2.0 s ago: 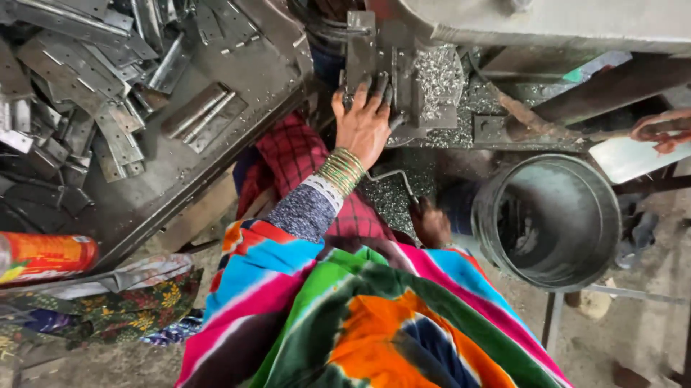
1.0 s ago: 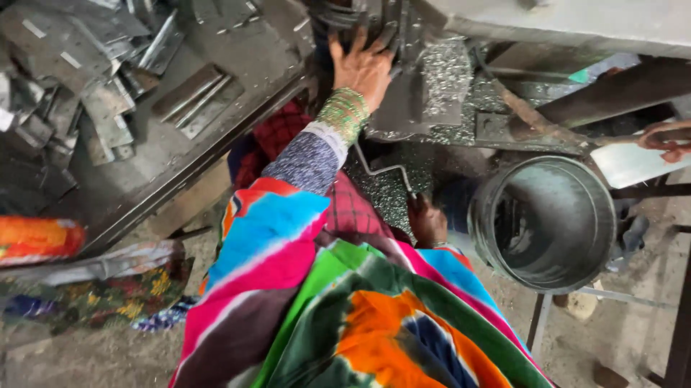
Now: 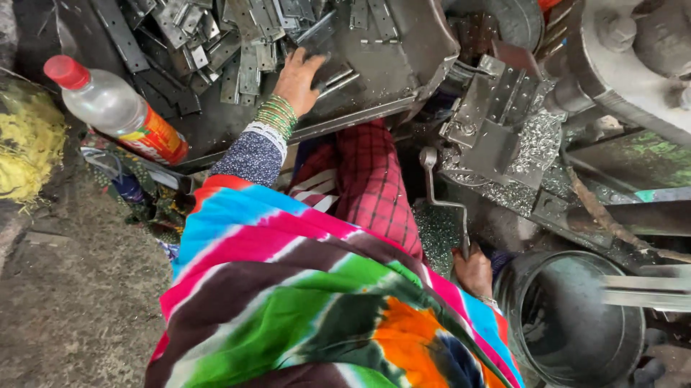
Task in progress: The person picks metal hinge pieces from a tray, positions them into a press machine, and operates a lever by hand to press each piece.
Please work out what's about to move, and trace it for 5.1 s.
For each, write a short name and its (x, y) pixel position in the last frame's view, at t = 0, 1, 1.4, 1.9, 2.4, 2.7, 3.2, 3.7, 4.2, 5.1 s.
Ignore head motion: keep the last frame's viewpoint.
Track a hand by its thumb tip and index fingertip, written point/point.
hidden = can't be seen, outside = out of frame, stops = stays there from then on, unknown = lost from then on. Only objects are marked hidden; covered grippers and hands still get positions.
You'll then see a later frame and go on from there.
steel hinge: (329, 75) (343, 68) (505, 145) (505, 129) (496, 146) (497, 148) (498, 133) (500, 117) (506, 94) (497, 152)
left hand: (319, 92)/(326, 61) (325, 82)/(319, 65) (488, 173)/(512, 155) (479, 180)/(496, 164) (483, 185)/(482, 151) (467, 183)/(479, 156) (478, 169)/(485, 143) (481, 152)/(496, 127) (488, 126)/(506, 101) (476, 171)/(479, 151)

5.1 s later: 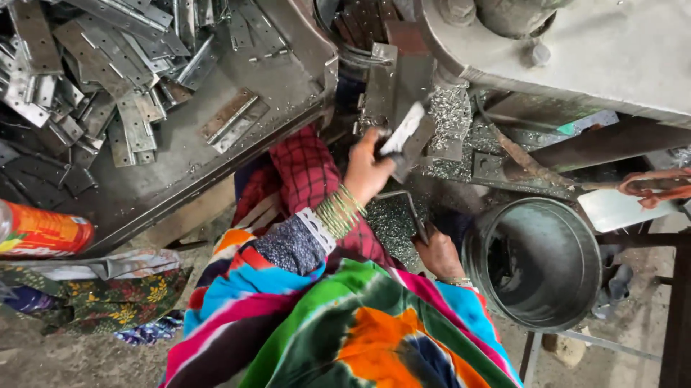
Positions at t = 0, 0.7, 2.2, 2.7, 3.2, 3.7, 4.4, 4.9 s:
bent metal lever handle: (407, 193) (409, 191) (398, 201) (399, 199) (402, 202) (405, 194) (407, 185) (412, 177)
steel hinge: (404, 135) (407, 126) (398, 117) (401, 100) (400, 84) (405, 74) stops
left hand: (395, 157)/(392, 137) (413, 170)/(416, 132) (393, 151)/(389, 148) (405, 132)/(395, 128) (395, 114)/(394, 104) (238, 131)/(229, 107) (244, 122)/(228, 97) (230, 129)/(217, 106)
right hand: (415, 239)/(422, 230) (417, 236)/(428, 229) (407, 239)/(415, 229) (406, 236)/(414, 230) (409, 239)/(416, 233) (412, 238)/(418, 229) (414, 229)/(423, 222) (422, 225)/(442, 207)

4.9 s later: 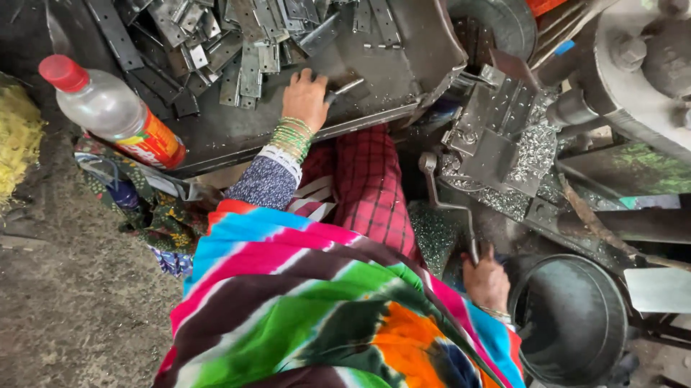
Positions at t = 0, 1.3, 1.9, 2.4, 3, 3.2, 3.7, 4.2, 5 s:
bent metal lever handle: (468, 209) hidden (475, 209) (458, 235) (459, 220) (446, 219) stops
steel hinge: (339, 89) (369, 83) (475, 192) (481, 169) (491, 152) (490, 150) (493, 142) (498, 137) (492, 129)
left hand: (325, 104)/(323, 79) (342, 146)/(352, 100) (454, 188)/(459, 176) (459, 210)/(466, 198) (471, 194)/(476, 161) (468, 193)/(471, 162) (466, 172)/(471, 153) (479, 170)/(481, 148) (482, 160)/(481, 138)
right hand: (462, 258)/(486, 248) (378, 72)/(380, 71) (478, 251)/(503, 233) (456, 263)/(470, 247) (454, 260)/(463, 257) (438, 259)/(449, 260) (439, 260)/(450, 267) (443, 257)/(454, 259) (441, 259)/(450, 256)

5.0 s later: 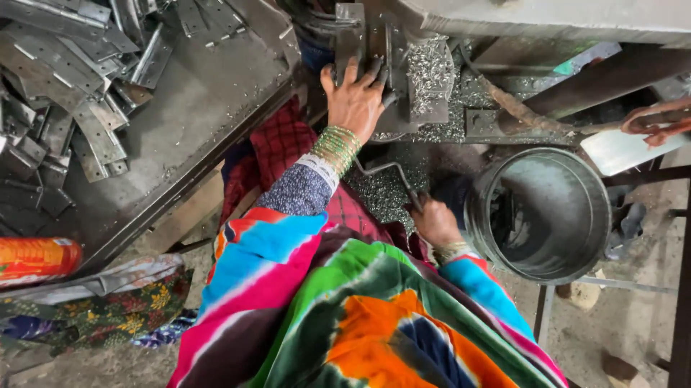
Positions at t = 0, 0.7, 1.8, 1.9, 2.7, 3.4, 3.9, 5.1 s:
steel hinge: (381, 59) (376, 50) (404, 137) (398, 127) (392, 90) (389, 91) (383, 76) (382, 31)
left hand: (393, 94)/(381, 71) (377, 91)/(372, 88) (411, 150)/(400, 138) (398, 133)/(388, 116) (404, 150)/(403, 110) (383, 135)/(377, 102) (383, 124)/(379, 94) (243, 131)/(239, 126)

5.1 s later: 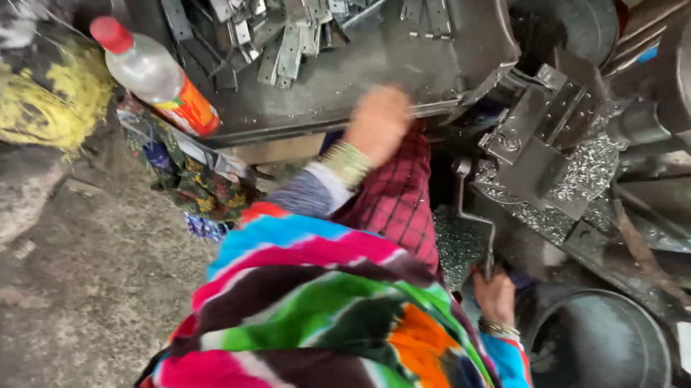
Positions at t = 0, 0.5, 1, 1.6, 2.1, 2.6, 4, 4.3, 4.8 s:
bent metal lever handle: (491, 223) (492, 226) (495, 223) (492, 220) (497, 224) (502, 214) (489, 254) (497, 222) (484, 232)
steel hinge: hidden hidden hidden hidden (426, 72) (435, 54) (530, 196) (540, 151) (540, 172)
brownish steel hinge: hidden hidden hidden hidden (355, 55) (362, 72) stops
left hand: (406, 119)/(403, 114) (338, 3)/outside outside (339, 59)/(344, 18) (416, 98)/(434, 33) (416, 72)/(422, 41) (497, 244)/(504, 230) (511, 197)/(512, 189) (514, 208)/(527, 174)
right hand: (475, 267)/(485, 270) (475, 269)/(486, 270) (479, 271)/(487, 271) (478, 263)/(489, 265) (481, 265)/(491, 266) (484, 258)/(496, 259) (481, 276)/(493, 273) (483, 270)/(501, 265) (469, 276)/(477, 272)

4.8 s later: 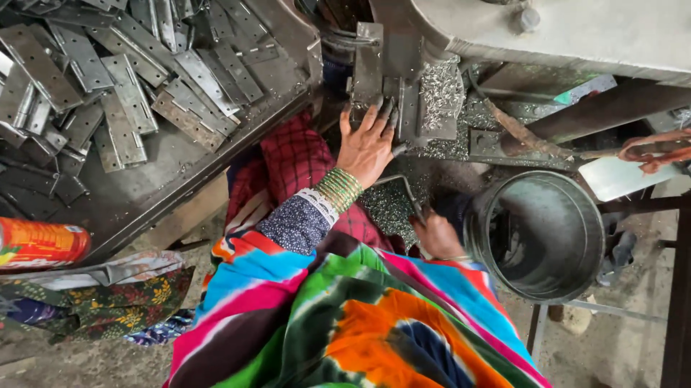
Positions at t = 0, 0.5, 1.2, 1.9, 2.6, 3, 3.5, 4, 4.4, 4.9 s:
steel hinge: (398, 108) (394, 92) (392, 71) (395, 54) (392, 55) (390, 53) (399, 139) (396, 103) (386, 101) (396, 113)
left hand: (399, 149)/(391, 115) (391, 126)/(384, 113) (400, 107)/(388, 91) (387, 89)/(387, 66) (382, 82)/(387, 73) (381, 87)/(383, 77) (375, 146)/(387, 129) (375, 119)/(371, 100) (397, 141)/(399, 123) (399, 157)/(390, 121)
right hand: (411, 221)/(417, 212) (416, 223)/(425, 209) (413, 216)/(422, 210) (418, 220)/(431, 204) (421, 223)/(428, 210) (414, 214)/(422, 204) (416, 216)/(425, 204) (418, 214)/(426, 202) (421, 220)/(432, 205) (417, 216)/(424, 208)

